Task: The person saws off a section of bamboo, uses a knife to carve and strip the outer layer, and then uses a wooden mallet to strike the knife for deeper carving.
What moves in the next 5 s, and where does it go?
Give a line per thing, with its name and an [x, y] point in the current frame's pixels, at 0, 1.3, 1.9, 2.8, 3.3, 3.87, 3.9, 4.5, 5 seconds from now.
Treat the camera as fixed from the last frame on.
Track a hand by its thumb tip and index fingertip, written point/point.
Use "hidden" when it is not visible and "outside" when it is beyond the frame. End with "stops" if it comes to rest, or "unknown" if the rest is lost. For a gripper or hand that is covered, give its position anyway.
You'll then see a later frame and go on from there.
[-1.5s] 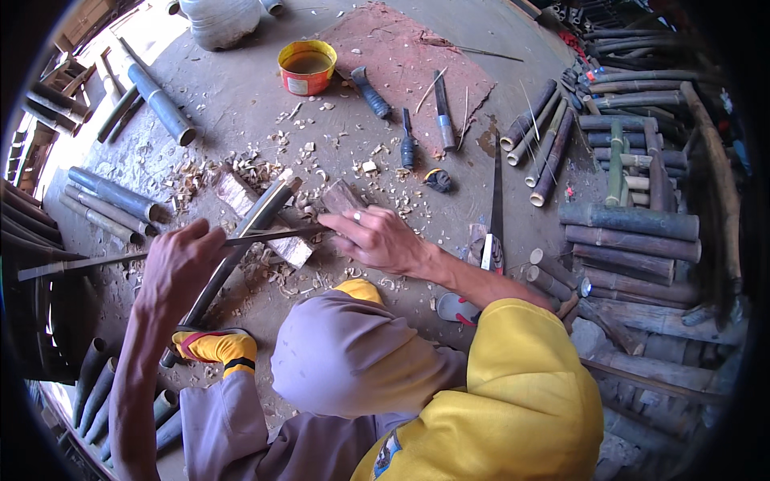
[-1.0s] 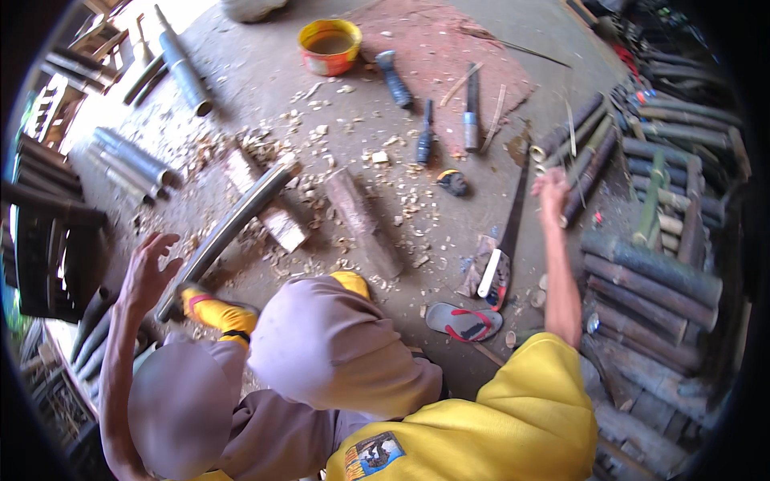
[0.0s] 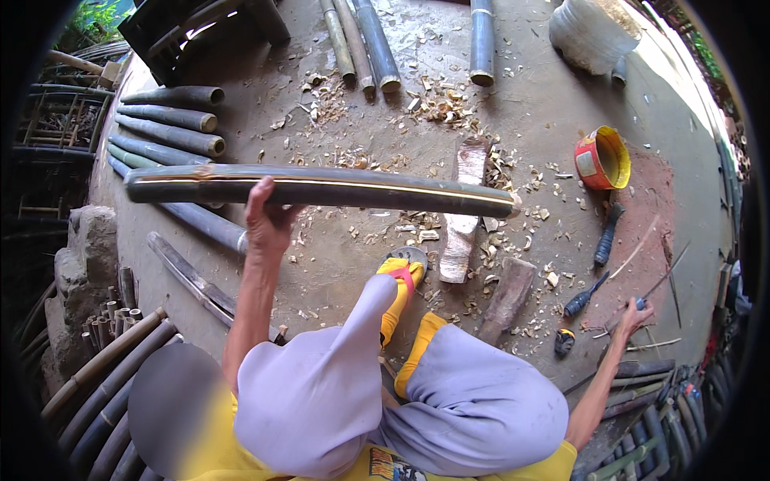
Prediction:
dark bamboo tube with a lengthwise slit: [322, 188] [211, 314] [242, 302] [252, 265] [275, 239] [206, 124] [211, 134] [169, 234] [193, 298]
long straight knife with blue-banded handle: [652, 289] [341, 187] [342, 176] [312, 203] [401, 203] [438, 173] [441, 172] [286, 198] [235, 235]
left hand: [262, 183]/[273, 174] [210, 407]/[155, 356] [217, 406]/[165, 361] [144, 397]/[106, 336] [145, 356]/[119, 295] [233, 125]/[244, 119] [215, 108]/[232, 105] [231, 227]/[209, 183] [226, 312]/[191, 260]
right hand: [633, 294]/[643, 296] [352, 285]/[381, 265] [352, 288]/[383, 269] [351, 280]/[375, 265] [409, 236]/[427, 228] [429, 234]/[449, 228] [430, 234]/[451, 228] [340, 280]/[356, 248] [303, 314]/[311, 286]

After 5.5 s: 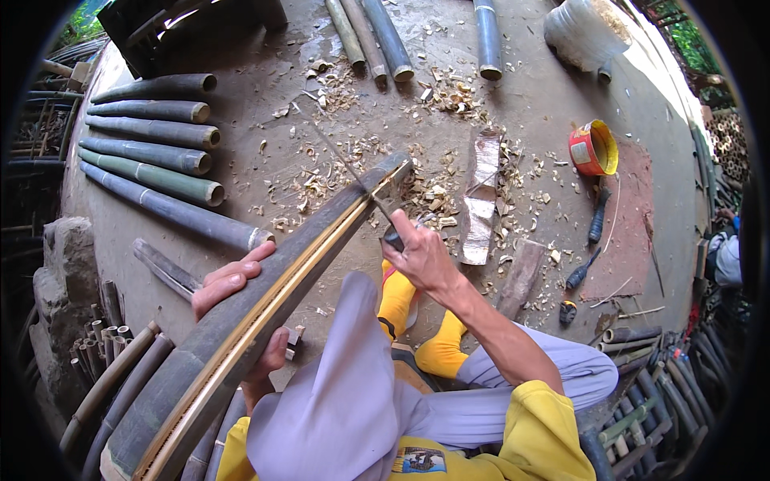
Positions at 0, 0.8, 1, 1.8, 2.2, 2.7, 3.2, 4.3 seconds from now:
dark bamboo tube with a lengthwise slit: [274, 295] [276, 248] [281, 242] [296, 185] [259, 163] [270, 176] [273, 190] [495, 136]
long straight knife with blue-banded handle: [357, 183] [383, 165] [391, 165] [632, 202] [604, 279] stops
left hand: [294, 335]/[238, 277] [242, 327]/[192, 272] [231, 325]/[188, 263] [305, 189]/[290, 160] [306, 180]/[281, 128] [310, 196]/[286, 147] [305, 204]/[270, 155] [487, 184]/[476, 162]
right hand: [385, 246]/[396, 227] [398, 210]/[410, 196] [405, 203]/[416, 190] [608, 247]/[616, 245] [586, 287]/[599, 295] [547, 203]/[538, 180] [524, 156]/[515, 148] [450, 236]/[482, 206]

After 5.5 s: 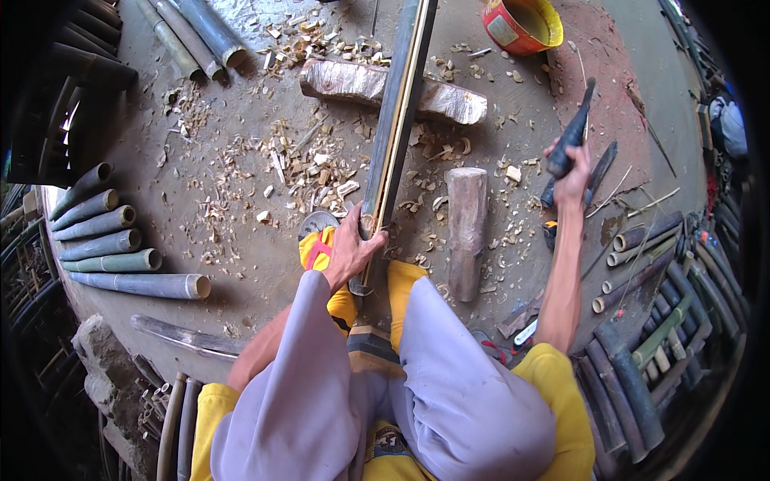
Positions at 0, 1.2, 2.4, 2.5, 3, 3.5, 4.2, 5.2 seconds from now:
dark bamboo tube with a lengthwise slit: [395, 132] [398, 119] [404, 101] [404, 101] [407, 103] [406, 107] [410, 105] [404, 104]
carving knife with thick black wrapped handle: [571, 132] [400, 240] [408, 170] [404, 174] [419, 113] [425, 82] [430, 76] [434, 2]
left hand: [384, 235]/[361, 205] [393, 220]/[370, 197] [389, 224]/[370, 197] [386, 224]/[367, 198] [398, 226]/[371, 201] stops
right hand: [570, 146]/[568, 129] [396, 265]/[399, 246] [398, 161]/[405, 158] [395, 167]/[403, 162] [407, 100]/[416, 99] [418, 68]/[425, 75] [424, 65]/[434, 66] outside

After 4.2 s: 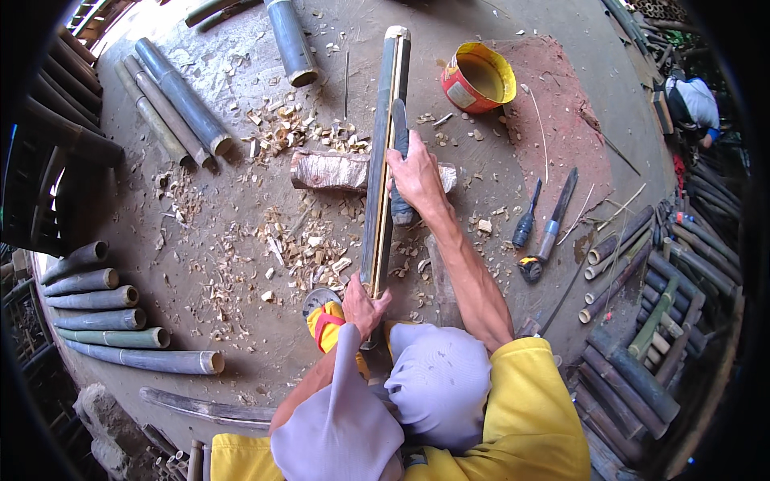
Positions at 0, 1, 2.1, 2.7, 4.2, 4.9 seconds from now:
dark bamboo tube with a lengthwise slit: [383, 178] [377, 178] [379, 188] [373, 188] [369, 161] [373, 158]
carving knife with thick black wrapped handle: [401, 162] [396, 85] [395, 318] [386, 318] [395, 236] [397, 227]
left hand: [386, 290]/[361, 272] [386, 286]/[357, 267] [389, 267]/[369, 251] [387, 266]/[362, 250] stops
right hand: [394, 150]/[402, 147] [386, 66]/[389, 65] [385, 311]/[383, 305] [380, 308]/[376, 304] [384, 228]/[386, 232] [385, 218]/[388, 224]

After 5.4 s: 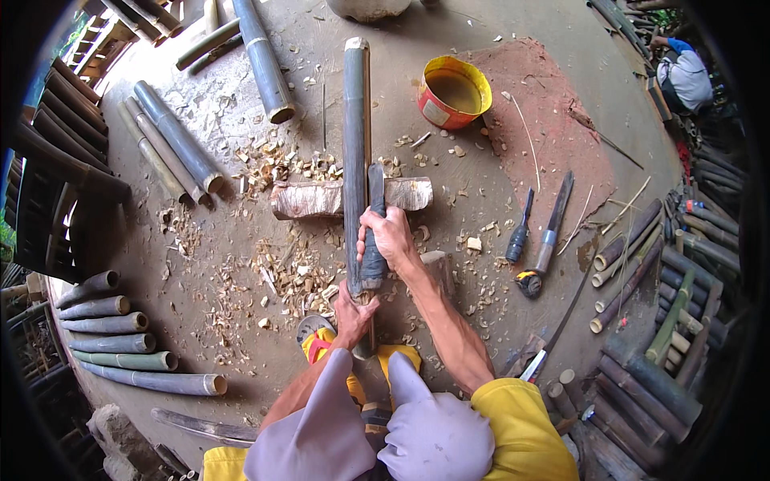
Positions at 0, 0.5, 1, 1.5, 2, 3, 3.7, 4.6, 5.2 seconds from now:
dark bamboo tube with a lengthwise slit: [357, 190] [359, 190] [366, 188] [366, 184] [364, 185] [363, 186] [368, 191] [366, 187] [303, 207]
carving knife with thick black wrapped handle: [375, 226] [377, 172] [379, 170] [399, 84] [384, 193] [377, 179] [378, 98] [383, 93] [458, 246]
left hand: [376, 296]/[355, 277] [378, 297]/[357, 282] [381, 305]/[360, 287] [381, 304]/[360, 287] [380, 305]/[360, 286] [379, 305]/[359, 286] [382, 308]/[362, 291] [386, 301]/[365, 286] [358, 276]/[339, 254]
right hand: [363, 213]/[363, 217] [365, 160]/[364, 168] [365, 154]/[366, 162] [385, 69]/[387, 76] [374, 182]/[376, 186] [367, 169]/[370, 174] [365, 79]/[364, 85] [363, 80]/[368, 85] [438, 237]/[444, 226]

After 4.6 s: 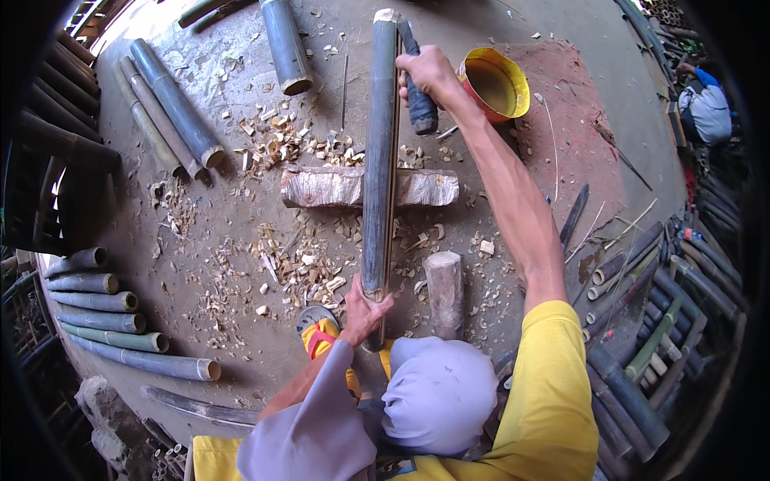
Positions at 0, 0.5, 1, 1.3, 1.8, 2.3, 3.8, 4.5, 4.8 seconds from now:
dark bamboo tube with a lengthwise slit: [380, 174] [319, 202] [256, 294] [314, 284] [334, 267] [347, 252] [350, 241] [346, 240] [349, 231]
carving knife with thick black wrapped handle: [416, 79] [482, 260] [438, 228] [442, 223] [428, 243] [377, 250] [378, 213] [351, 283] [354, 269]
left hand: [392, 297]/[371, 278] [375, 281]/[353, 253] [292, 261]/[291, 252] [349, 267]/[358, 266] [346, 272]/[317, 240] [363, 262]/[339, 248] [359, 260]/[336, 249] stops
right hand: [395, 61]/[400, 68] [464, 250]/[469, 237] [435, 210]/[445, 202] [435, 200]/[447, 198] [419, 223]/[431, 217] [379, 268]/[384, 252] [363, 196]/[372, 195] [344, 261]/[354, 255] [346, 253]/[356, 241]

